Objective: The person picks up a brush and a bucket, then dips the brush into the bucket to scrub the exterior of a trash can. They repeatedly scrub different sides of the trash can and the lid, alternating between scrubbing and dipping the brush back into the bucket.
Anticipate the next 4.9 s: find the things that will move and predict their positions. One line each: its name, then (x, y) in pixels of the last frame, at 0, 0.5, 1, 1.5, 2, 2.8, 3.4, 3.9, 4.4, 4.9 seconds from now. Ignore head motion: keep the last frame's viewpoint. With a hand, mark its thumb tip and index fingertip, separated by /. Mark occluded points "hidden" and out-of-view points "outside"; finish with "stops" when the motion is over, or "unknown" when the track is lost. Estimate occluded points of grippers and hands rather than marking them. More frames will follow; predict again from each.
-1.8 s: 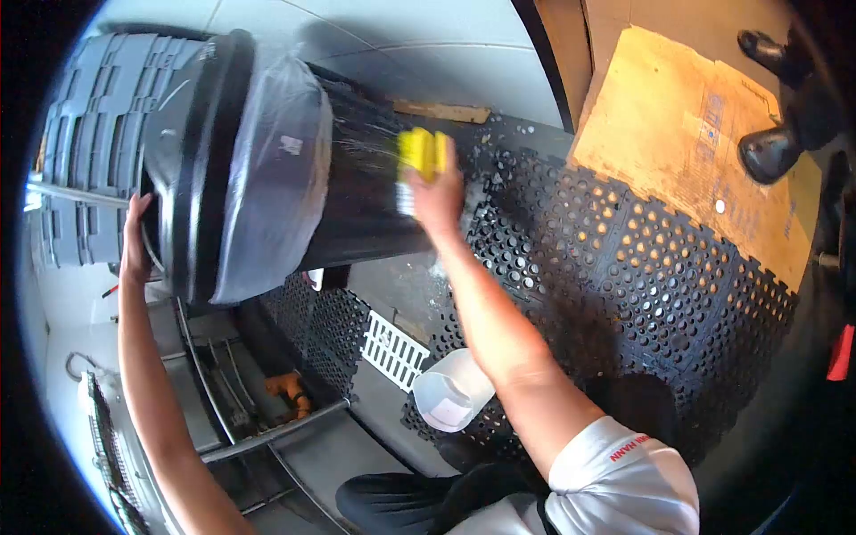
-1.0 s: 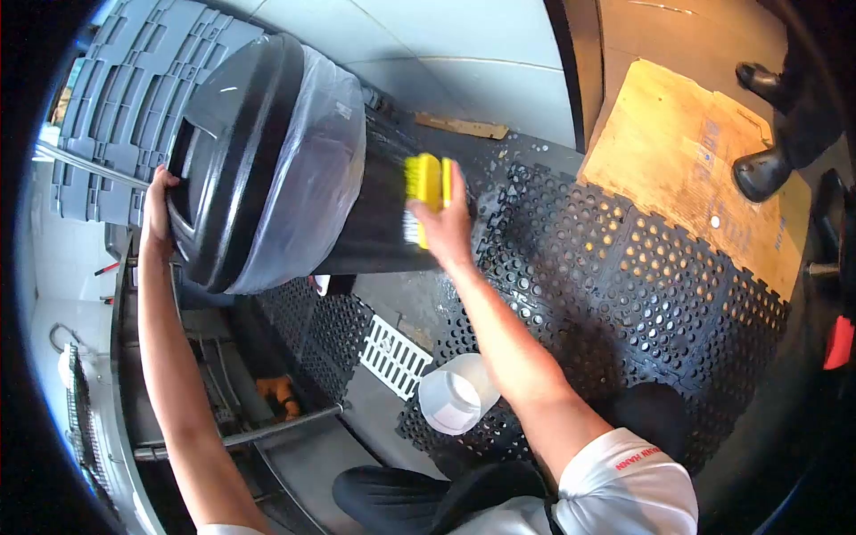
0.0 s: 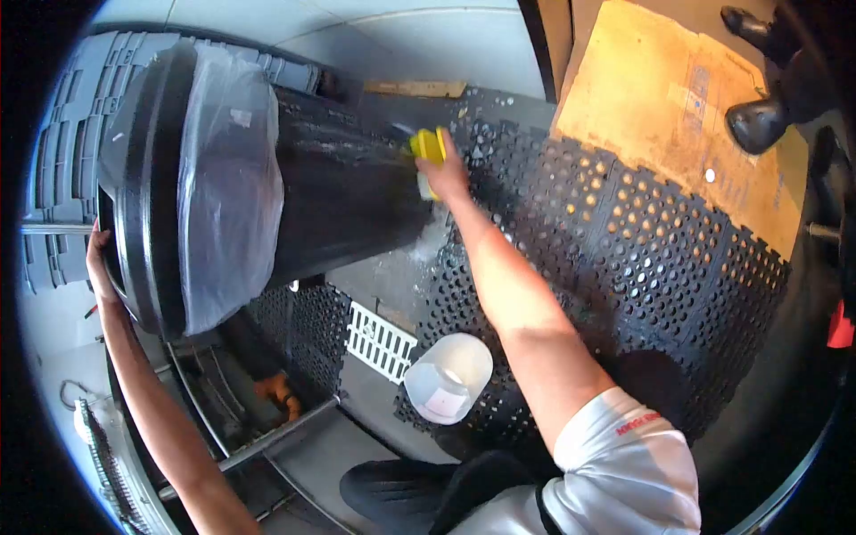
black trash can with lid and liner: (254, 185) (253, 189) (251, 182) (243, 179) (237, 179) (241, 174) (255, 193) (226, 182) (204, 188) (208, 188)
yellow scrub brush: (429, 156) (438, 187) (414, 227) (367, 220) (348, 231) (372, 245) (436, 212) (406, 224) (407, 216) (340, 205)
right hand: (423, 164)/(450, 136) (416, 202)/(457, 183) (397, 229)/(445, 210) (345, 234)/(403, 195) (326, 249)/(388, 204) (344, 265)/(396, 226) (419, 222)/(468, 187) (396, 236)/(433, 181) (394, 233)/(436, 167) (316, 209)/(352, 135)

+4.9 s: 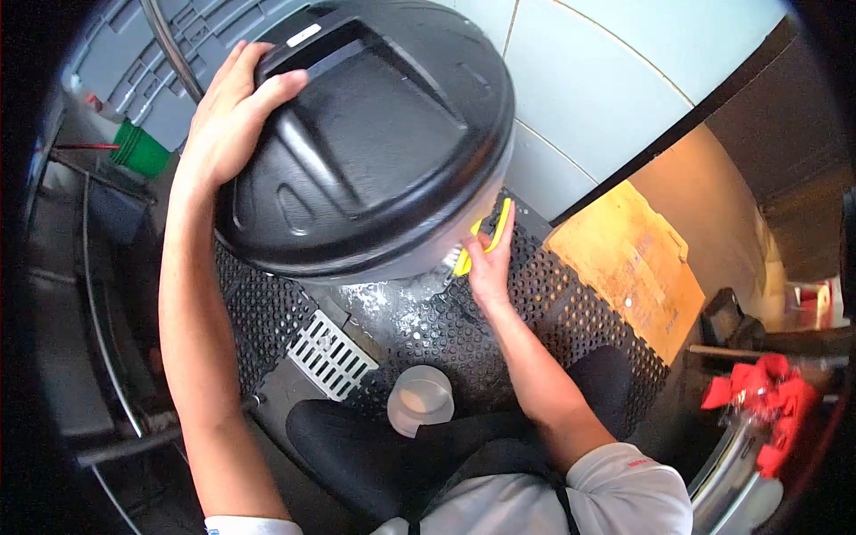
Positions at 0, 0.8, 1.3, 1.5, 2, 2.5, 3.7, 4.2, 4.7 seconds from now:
black trash can with lid and liner: (368, 147) (361, 167) (332, 168) (335, 188) (375, 162) hidden (376, 145) stops
yellow scrub brush: (481, 241) (480, 244) (477, 201) (476, 192) (470, 234) hidden (436, 339) (410, 304) (419, 286)
translucent plastic bucket: (420, 400) (420, 400) (420, 400) (420, 400) (420, 400) (420, 400) (433, 350) (470, 373) (476, 378)
left hand: (291, 77)/(264, 46) (272, 81)/(261, 51) (271, 82)/(262, 49) (277, 76)/(264, 54) (281, 78)/(269, 59) unknown
right hand: (466, 235)/(511, 204) (462, 238)/(505, 214) (473, 206)/(495, 187) (472, 198)/(488, 176) (461, 226)/(506, 208) unknown

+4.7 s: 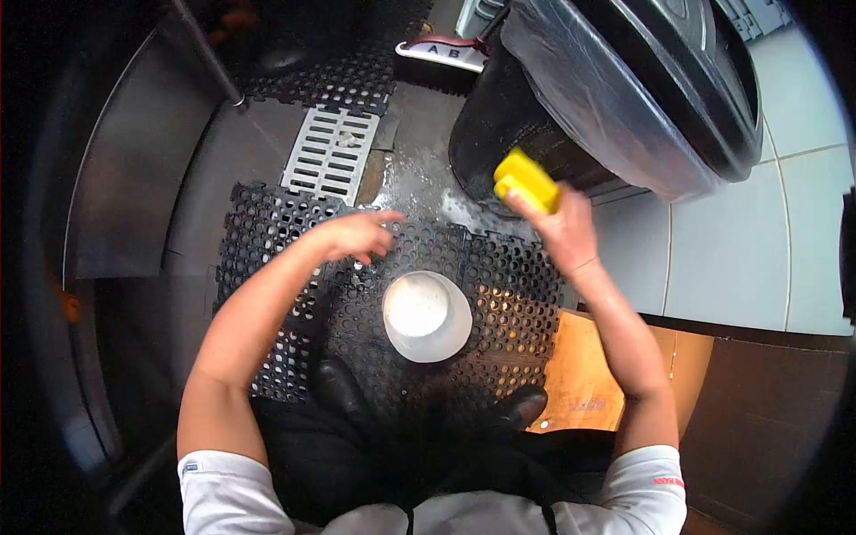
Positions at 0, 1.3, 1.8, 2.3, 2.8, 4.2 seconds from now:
black trash can with lid and liner: (609, 100) (609, 100) (609, 100) (627, 81) (626, 103) (627, 92)
yellow scrub brush: (527, 183) (461, 185) (460, 167) (465, 142) (451, 150) (458, 110)
translucent plastic bucket: (427, 316) (494, 292) (514, 291) stops
left hand: (395, 246)/(399, 222) (465, 178)/(457, 177) (486, 162)/(450, 156) (487, 141)/(451, 136) (477, 149)/(441, 144) (484, 112)/(448, 87)
right hand: (532, 209)/(522, 186) (524, 294)/(523, 282) (607, 314)/(630, 287) outside outside outside

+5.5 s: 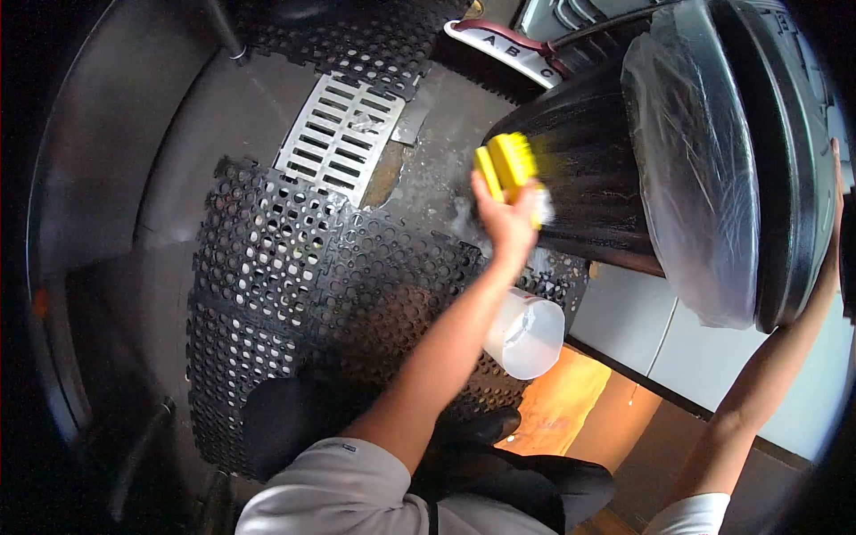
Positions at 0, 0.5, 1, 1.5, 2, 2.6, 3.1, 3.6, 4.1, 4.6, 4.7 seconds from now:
black trash can with lid and liner: (682, 167) (677, 169) (682, 168) (678, 172) (680, 163) (690, 184) (712, 240) stops
yellow scrub brush: (511, 174) (472, 180) (491, 157) (539, 176) (492, 235) (529, 173) (532, 198) (549, 340) (485, 289) (521, 342) (565, 286)
translucent plastic bucket: (524, 333) (524, 333) (524, 333) (524, 333) (524, 333) (524, 333) (524, 333) (509, 288) (461, 287) (490, 311) (492, 311)
left hand: (530, 183)/(484, 164) (493, 182)/(458, 165) (513, 164)/(482, 143) (564, 193)/(514, 162) (513, 234)/(480, 223) (551, 197)/(512, 164) (549, 218)/(517, 187) (522, 373)/(529, 331) (470, 310)/(466, 298) (527, 365)/(522, 328) (560, 326)/(555, 287)

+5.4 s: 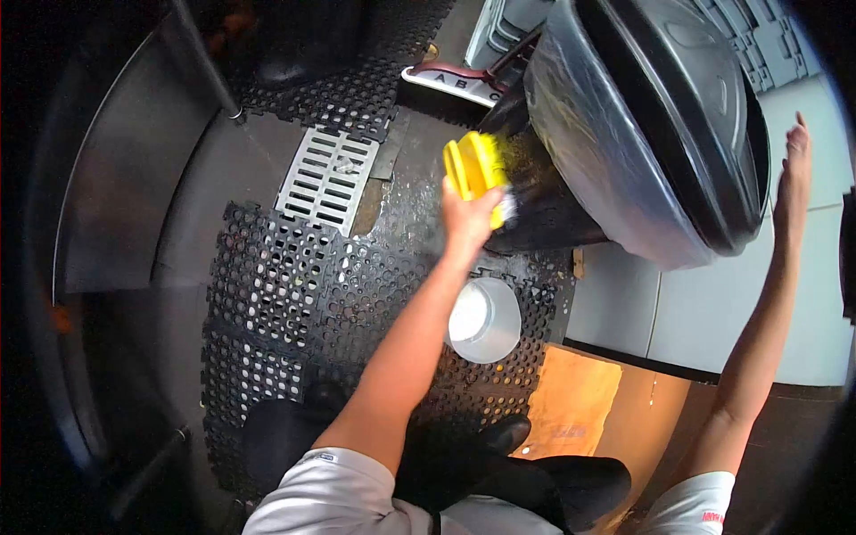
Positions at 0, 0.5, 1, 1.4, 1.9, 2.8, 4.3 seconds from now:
black trash can with lid and liner: (635, 134) (609, 129) (601, 131) (605, 136) (613, 141) (620, 151) (632, 134)
yellow scrub brush: (479, 174) (453, 180) (451, 162) (444, 149) (441, 170) (451, 188) (400, 207)
left hand: (507, 194)/(478, 173) (476, 184)/(455, 173) (469, 171)/(454, 159) (465, 148)/(460, 143) (464, 172)/(454, 171) (470, 202)/(449, 195) (423, 216)/(396, 211)
right hand: (801, 137)/(798, 117) (791, 123)/(778, 115) (788, 120)/(771, 114) (785, 119)/(764, 116) (790, 123)/(770, 115) (781, 120)/(758, 118) (777, 113)/(760, 116)

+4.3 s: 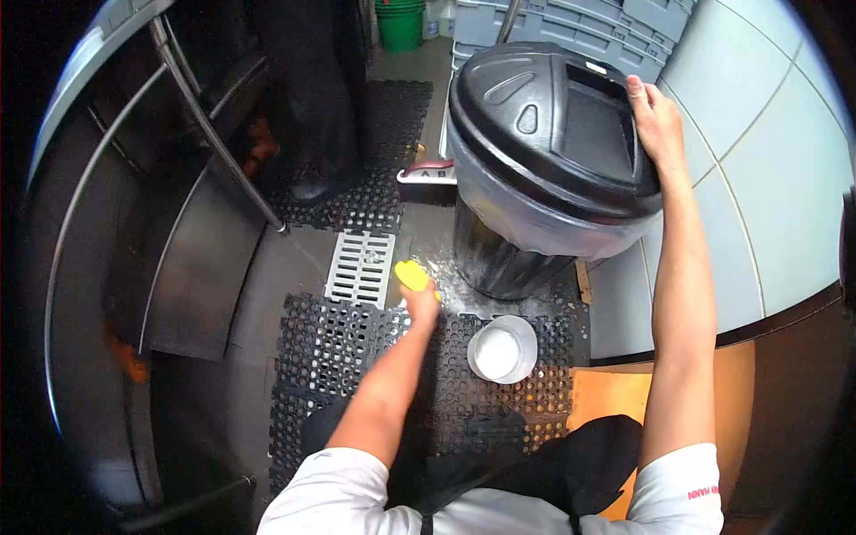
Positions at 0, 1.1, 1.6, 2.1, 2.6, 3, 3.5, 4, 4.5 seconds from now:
black trash can with lid and liner: (551, 167) (549, 166) (549, 166) (549, 167) (572, 175) stops
yellow scrub brush: (413, 278) (412, 291) (403, 261) (420, 179) (395, 215) (392, 228) (428, 253) (431, 302) (462, 341)
translucent plastic bucket: (502, 349) (502, 349) (502, 349) (502, 349) (502, 349) (500, 350) (482, 340) (439, 297) (479, 361)
left hand: (432, 281)/(412, 282) (411, 300)/(403, 286) (400, 265)/(399, 260) (412, 188)/(437, 178) (388, 220)/(409, 215) (387, 228)/(404, 227) (419, 267)/(421, 269) (454, 317)/(449, 306) (459, 332)/(456, 324)
right hand: (629, 78)/(637, 88) (500, 178)/(527, 111) (456, 190)/(466, 130) (548, 193)/(593, 152) (642, 229)/(673, 175) (502, 361)/(508, 336) (503, 349)/(498, 345) (471, 320)/(483, 291) (495, 351)/(496, 348)

